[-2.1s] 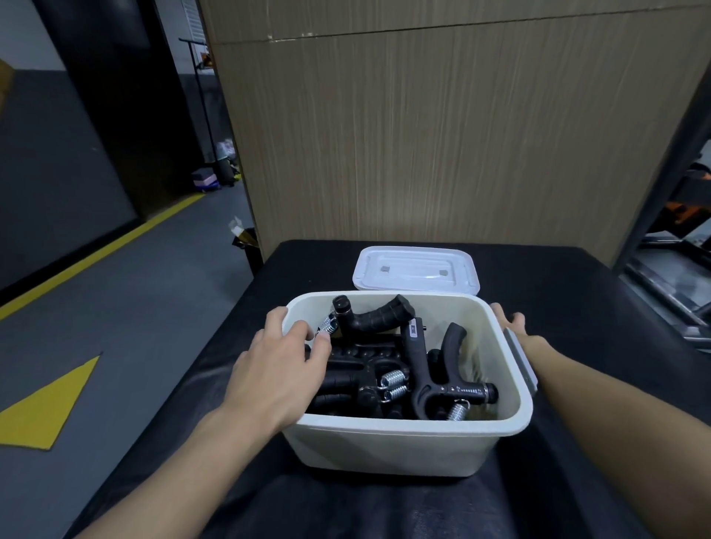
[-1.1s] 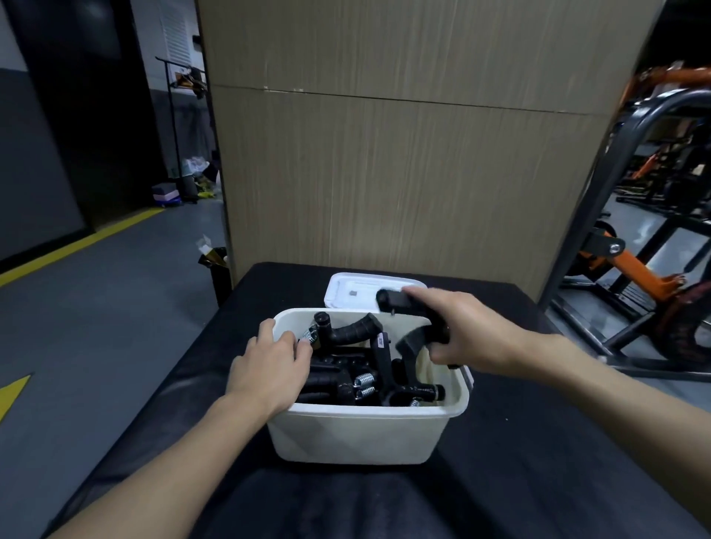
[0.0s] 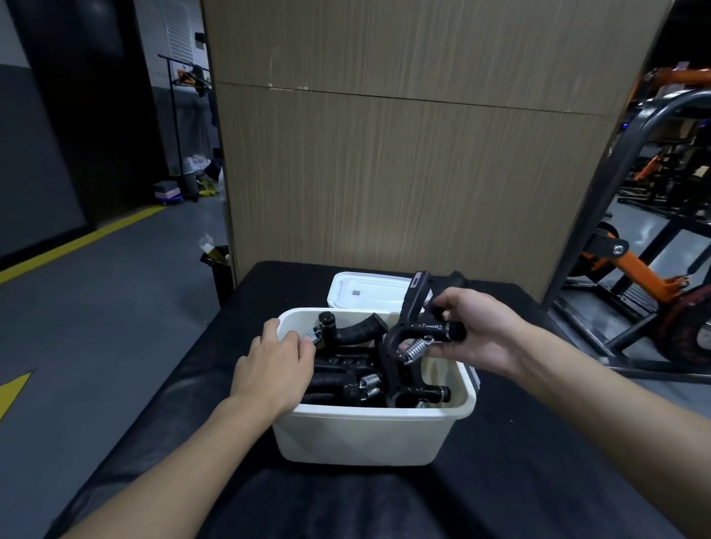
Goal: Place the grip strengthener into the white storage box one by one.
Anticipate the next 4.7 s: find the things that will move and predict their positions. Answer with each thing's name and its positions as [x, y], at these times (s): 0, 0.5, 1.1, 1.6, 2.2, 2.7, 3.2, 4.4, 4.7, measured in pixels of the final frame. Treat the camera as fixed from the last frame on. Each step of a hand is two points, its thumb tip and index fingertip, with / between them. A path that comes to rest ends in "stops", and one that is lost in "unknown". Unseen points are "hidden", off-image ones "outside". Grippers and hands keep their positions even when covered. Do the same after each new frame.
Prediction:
black grip strengthener: [420, 328] [414, 357] [416, 368] [411, 368] [403, 368] [405, 370] [409, 374] [413, 369] [413, 369]
left hand: [300, 337]/[297, 358] [301, 335]/[298, 358] [300, 336]/[297, 356] [341, 326]/[346, 312] [368, 331]/[374, 333] [380, 330]/[402, 314] [386, 361]/[407, 330] [282, 337]/[287, 314] [297, 334]/[292, 324]
right hand: [432, 310]/[417, 306] [416, 337]/[417, 348] [429, 352]/[438, 352] [423, 348]/[434, 352] [421, 353]/[428, 370] [410, 347]/[404, 350] [429, 361]/[412, 360] [450, 343]/[434, 344] [444, 328]/[435, 341]

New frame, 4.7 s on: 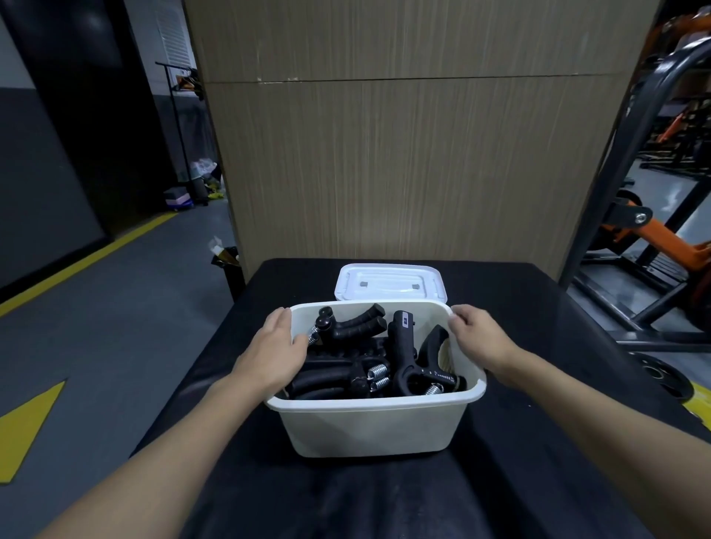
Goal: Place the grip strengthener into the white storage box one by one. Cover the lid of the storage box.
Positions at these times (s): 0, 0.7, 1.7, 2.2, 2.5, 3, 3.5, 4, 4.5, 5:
white storage box: [375, 380] [379, 381] [370, 423] stops
white box lid with gray handle: [390, 283] [390, 283] [406, 191] [371, 316] [377, 341] [376, 345] [381, 344] [378, 346] stops
left hand: [299, 332]/[295, 321] [300, 325]/[293, 307] [290, 234]/[270, 211] [258, 307]/[269, 325] [281, 334]/[261, 356] [331, 334]/[321, 307] [383, 341]/[375, 309] [370, 336]/[372, 307] [284, 324]/[267, 296] [286, 333]/[266, 354]
right hand: [451, 315]/[443, 329] [419, 305]/[422, 300] [516, 187]/[522, 191] [443, 284]/[458, 283] [450, 319]/[458, 331] [450, 310]/[446, 330] [450, 317]/[469, 340] [443, 321]/[449, 314] [318, 338]/[341, 316] [293, 339]/[279, 319]

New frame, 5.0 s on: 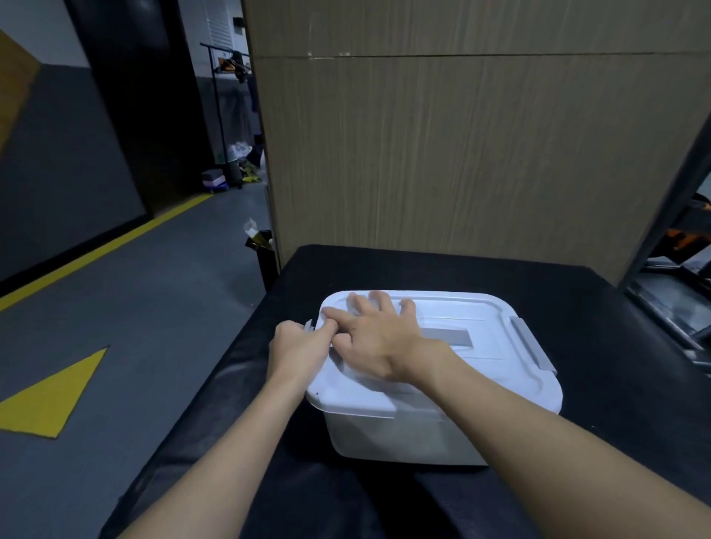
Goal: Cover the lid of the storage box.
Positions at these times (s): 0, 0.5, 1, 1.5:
white storage box: [405, 431] [405, 431] [424, 425] [443, 419]
white box lid with gray handle: [431, 347] [434, 346] [425, 343] [449, 341]
left hand: [333, 323]/[311, 343] [332, 333]/[331, 340] [334, 322]/[331, 332] [359, 317]/[359, 323]
right hand: [340, 331]/[325, 307] [341, 325]/[326, 308] [509, 322]/[507, 323] [546, 330]/[536, 340]

